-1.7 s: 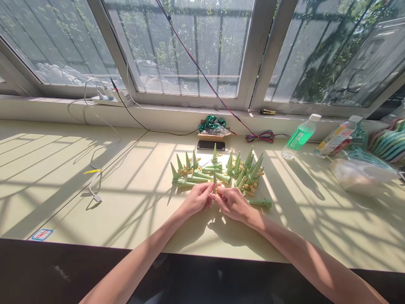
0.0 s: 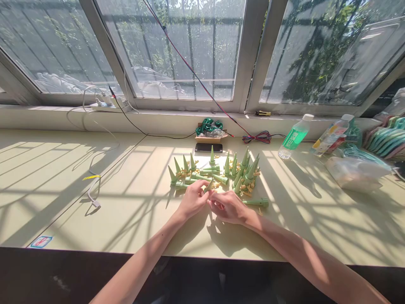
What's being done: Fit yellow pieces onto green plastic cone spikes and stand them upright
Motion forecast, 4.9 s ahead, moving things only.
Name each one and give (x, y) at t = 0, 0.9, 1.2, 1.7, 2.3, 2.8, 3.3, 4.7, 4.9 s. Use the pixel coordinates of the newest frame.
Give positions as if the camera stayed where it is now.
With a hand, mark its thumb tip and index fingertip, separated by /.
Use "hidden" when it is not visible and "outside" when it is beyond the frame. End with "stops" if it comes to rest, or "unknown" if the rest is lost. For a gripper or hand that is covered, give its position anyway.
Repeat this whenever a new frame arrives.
left hand: (211, 190)/(211, 188) (213, 188)/(210, 190) (214, 188)/(210, 185) (210, 181)/(209, 182) (211, 181)/(209, 182) (199, 178)/(201, 183) (213, 194)/(214, 189) (210, 187)/(211, 190) (209, 185)/(210, 189)
right hand: (213, 203)/(214, 208) (221, 188)/(215, 183) (222, 190)/(213, 181) (223, 191)/(212, 186) (222, 191)/(213, 189) (219, 186)/(213, 185) stops

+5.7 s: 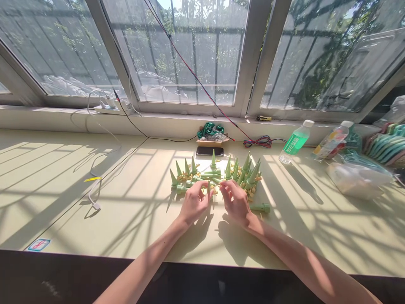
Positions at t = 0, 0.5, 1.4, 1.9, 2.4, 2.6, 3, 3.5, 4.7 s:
left hand: (212, 190)/(211, 188) (215, 192)/(213, 194) (208, 180)/(208, 187) (209, 182)/(209, 186) (211, 183)/(209, 190) stops
right hand: (223, 187)/(219, 186) (223, 188)/(219, 186) (222, 188)/(217, 187) (222, 188)/(217, 188) (219, 191)/(214, 191) (219, 191)/(214, 191) (217, 192)/(213, 192) (218, 192)/(214, 193) (217, 190)/(218, 198)

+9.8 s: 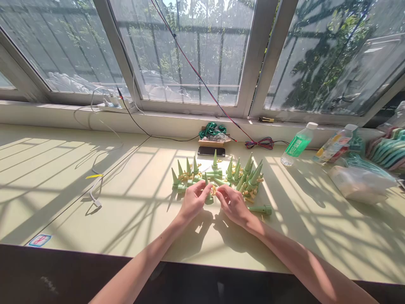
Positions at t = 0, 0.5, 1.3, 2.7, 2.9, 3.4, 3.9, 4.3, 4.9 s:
right hand: (217, 193)/(216, 196) (218, 191)/(223, 202) (216, 193)/(216, 196) (216, 192)/(219, 201) (217, 192)/(223, 202) (215, 194)/(216, 197) (217, 192)/(224, 202) (216, 193)/(218, 198) (217, 194)/(220, 201)

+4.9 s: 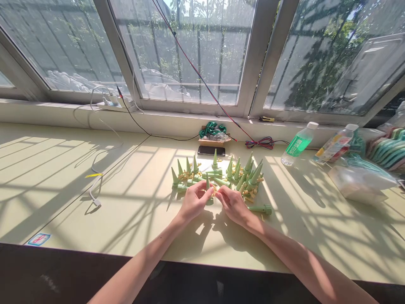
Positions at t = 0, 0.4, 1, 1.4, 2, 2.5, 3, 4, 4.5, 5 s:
left hand: (215, 188)/(214, 189) (217, 190)/(216, 189) (217, 188)/(215, 187) (216, 190)/(215, 189) (217, 193)/(217, 191) (217, 191)/(215, 190) (215, 188)/(214, 189) (216, 192)/(216, 190) (215, 191)/(217, 192) (208, 184)/(205, 193)

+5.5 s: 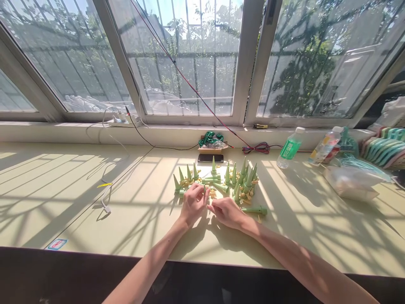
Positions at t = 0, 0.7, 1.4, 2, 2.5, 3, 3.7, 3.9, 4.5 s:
green plastic cone spike: (205, 193) (204, 169) stops
green plastic cone spike: (182, 193) hidden hidden hidden hidden hidden hidden hidden (203, 186)
left hand: (209, 190)/(205, 200) (210, 165)/(207, 169) (211, 177)/(209, 178) (200, 188)/(202, 189) (201, 191)/(202, 192) (201, 192)/(203, 194) (202, 187)/(203, 190) (201, 183)/(202, 184) (207, 179)/(203, 187)
right hand: (209, 207)/(221, 213) (209, 207)/(221, 212) (209, 208)/(221, 214) (210, 208)/(221, 214) (211, 208)/(221, 214) (213, 203)/(220, 212) (209, 209)/(204, 206) (208, 212)/(202, 208) (214, 207)/(211, 209)

